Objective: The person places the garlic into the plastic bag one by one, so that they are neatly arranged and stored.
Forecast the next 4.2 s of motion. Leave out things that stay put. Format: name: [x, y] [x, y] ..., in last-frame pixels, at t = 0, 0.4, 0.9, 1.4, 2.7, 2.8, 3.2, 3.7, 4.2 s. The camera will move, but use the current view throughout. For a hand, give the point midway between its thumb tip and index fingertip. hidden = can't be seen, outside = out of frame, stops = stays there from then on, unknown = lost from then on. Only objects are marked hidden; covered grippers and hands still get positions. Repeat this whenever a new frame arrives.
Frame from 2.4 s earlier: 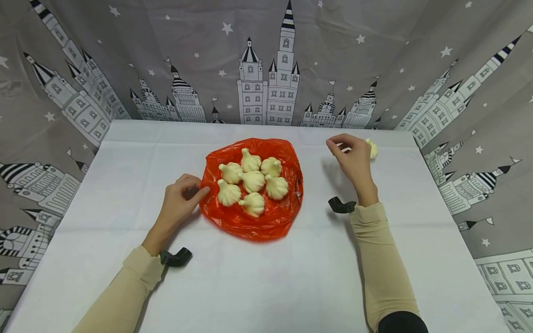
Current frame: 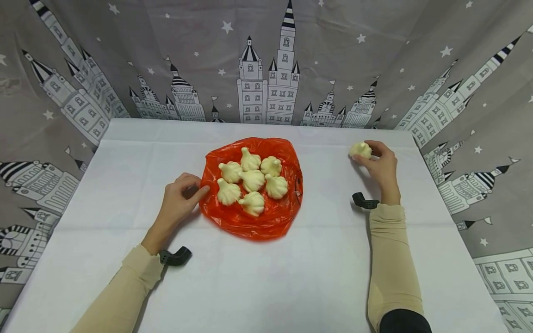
pale garlic bulb: [361, 152] [343, 155] [327, 166] [316, 169] [281, 206] [279, 206] stops
right hand: [350, 149] [332, 153] [315, 163] [302, 167] [268, 206] [265, 208] [263, 209] [264, 207] [277, 188]

